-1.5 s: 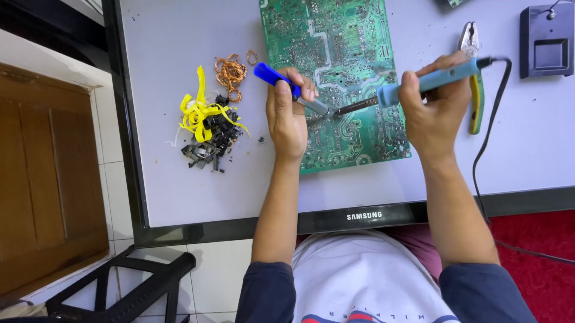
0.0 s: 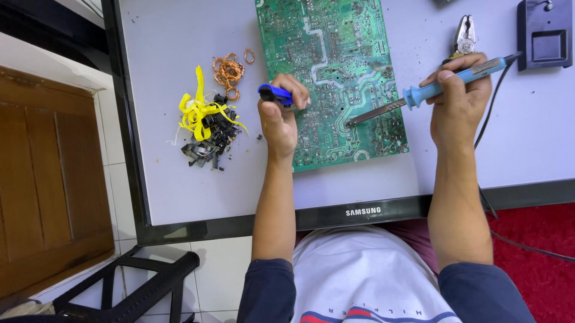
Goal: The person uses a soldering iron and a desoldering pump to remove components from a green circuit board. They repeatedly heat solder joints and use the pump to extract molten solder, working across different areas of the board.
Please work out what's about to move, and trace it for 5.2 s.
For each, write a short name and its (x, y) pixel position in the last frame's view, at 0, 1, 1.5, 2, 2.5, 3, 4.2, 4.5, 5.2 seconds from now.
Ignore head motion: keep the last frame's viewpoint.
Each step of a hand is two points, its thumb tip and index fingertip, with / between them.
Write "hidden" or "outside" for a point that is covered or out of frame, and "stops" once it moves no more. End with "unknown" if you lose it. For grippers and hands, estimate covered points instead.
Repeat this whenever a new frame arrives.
light blue soldering iron: (428, 92) (426, 92) (413, 97) (414, 91) (411, 98) (412, 95) stops
blue and silver desoldering pump: (284, 98) (285, 86) (281, 87) (281, 86) (282, 86) (281, 86) (282, 87) (283, 88) (259, 89)
left hand: (269, 106)/(300, 106) (281, 84)/(299, 83) (273, 83)/(291, 83) (274, 85)/(293, 84) (275, 85)/(294, 84) (275, 85)/(294, 84) (276, 86)/(295, 85) (278, 86)/(296, 85) (229, 85)/(246, 77)
right hand: (443, 73)/(449, 69) (445, 70)/(450, 70) (428, 75)/(432, 75) (430, 67)/(437, 70) (423, 72)/(430, 74) (425, 69)/(433, 71) stops

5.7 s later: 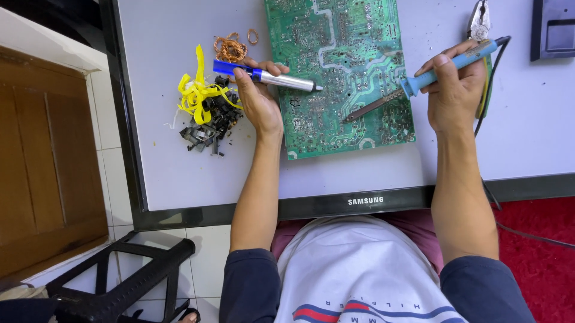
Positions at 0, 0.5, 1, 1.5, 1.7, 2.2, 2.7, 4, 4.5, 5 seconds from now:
right hand: (439, 53)/(446, 58) (440, 53)/(447, 56) (437, 53)/(444, 58) (437, 53)/(443, 57) (427, 56)/(434, 61) (435, 54)/(443, 58) stops

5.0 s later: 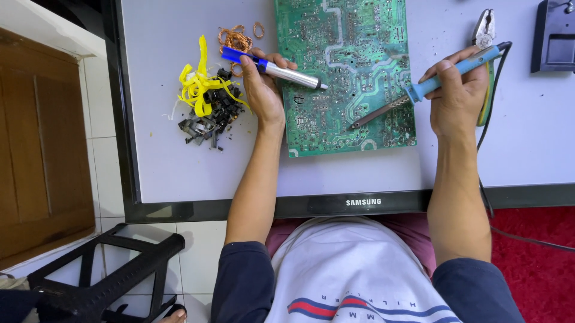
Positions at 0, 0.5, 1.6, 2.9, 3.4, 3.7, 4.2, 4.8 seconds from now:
light blue soldering iron: (428, 85) (417, 88) (418, 88) (408, 93) (407, 91) (401, 92) (395, 85) (383, 77)
right hand: (443, 59)/(450, 62) (430, 62)/(435, 66) (430, 63)/(436, 68) (415, 70)/(422, 72) (414, 67)/(420, 71) (407, 67)/(411, 72) (398, 60)/(401, 60) (380, 55)/(389, 48)

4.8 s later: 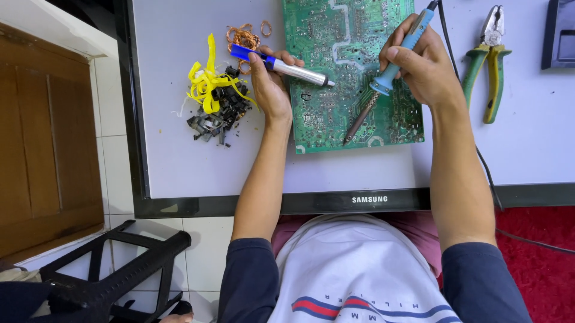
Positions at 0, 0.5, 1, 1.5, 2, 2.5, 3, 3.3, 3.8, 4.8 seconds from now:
light blue soldering iron: (390, 73) (391, 72) (394, 74) (396, 74) (398, 78) (401, 80) (401, 80) (412, 74) (402, 79) (405, 86)
blue and silver desoldering pump: (280, 67) (280, 67) (280, 66) (272, 67) (279, 79) (303, 93) (311, 99) (304, 90) (295, 86) (294, 86)
left hand: (250, 58)/(271, 54) (250, 57)/(271, 54) (250, 57)/(271, 53) (244, 59)/(263, 51) (257, 69)/(277, 65) (292, 85)/(310, 83) (305, 92)/(321, 90) (299, 81)/(314, 80) (288, 81)/(302, 80) (286, 79)/(301, 80)
right hand: (387, 51)/(396, 43) (390, 51)/(399, 45) (393, 52)/(404, 45) (396, 52)/(407, 46) (399, 55)/(410, 49) (403, 61)/(412, 53) (403, 61)/(413, 53) (414, 49)/(425, 45) (403, 52)/(413, 50) (400, 76)/(404, 71)

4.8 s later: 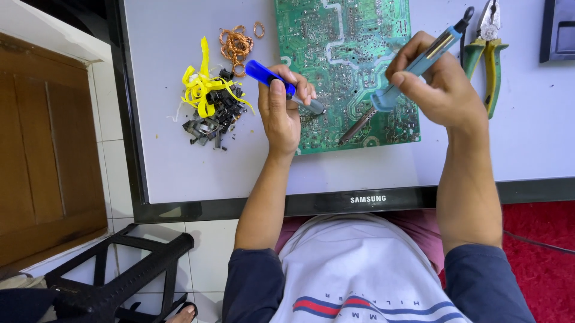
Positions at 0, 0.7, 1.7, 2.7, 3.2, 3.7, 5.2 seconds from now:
light blue soldering iron: (400, 85) (400, 75) (391, 82) (390, 83) (403, 78) (407, 74) (437, 47)
blue and silver desoldering pump: (287, 89) (286, 87) (285, 86) (285, 87) (287, 94) (293, 122) (308, 81)
left hand: (278, 82)/(293, 83) (276, 82)/(292, 80) (276, 81)/(291, 80) (277, 82)/(292, 81) (279, 88)/(298, 88) (308, 124)/(305, 117) (304, 73)/(322, 96)
right hand: (394, 75)/(398, 69) (405, 48)/(409, 59) (396, 56)/(403, 62) (396, 57)/(402, 64) (413, 50)/(417, 59) (419, 48)/(422, 55) (463, 28)/(457, 40)

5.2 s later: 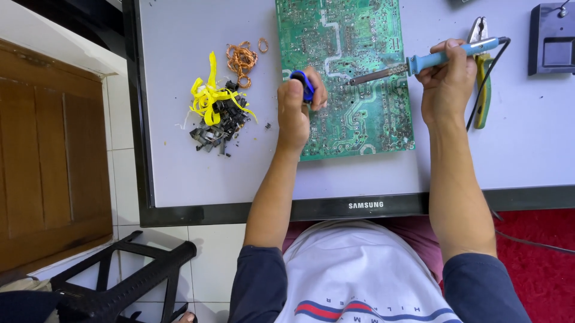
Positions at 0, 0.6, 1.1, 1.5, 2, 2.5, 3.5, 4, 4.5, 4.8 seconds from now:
light blue soldering iron: (428, 61) (415, 59) (410, 61) (410, 63) (401, 64) stops
blue and silver desoldering pump: (305, 91) (301, 81) (295, 88) (292, 90) (290, 92) stops
left hand: (300, 83)/(318, 104) (301, 78)/(316, 83) (291, 84)/(306, 87) (287, 87)/(304, 89) (285, 90)/(302, 90) (281, 88)/(298, 90) stops
right hand: (450, 43)/(445, 54) (437, 47)/(429, 55) (427, 51)/(418, 55) (428, 55)/(419, 58) (412, 57)/(406, 59) (414, 56)/(405, 61) (417, 55)/(409, 62) (417, 55)/(408, 61) (415, 57)/(407, 62) (414, 62)/(406, 65)

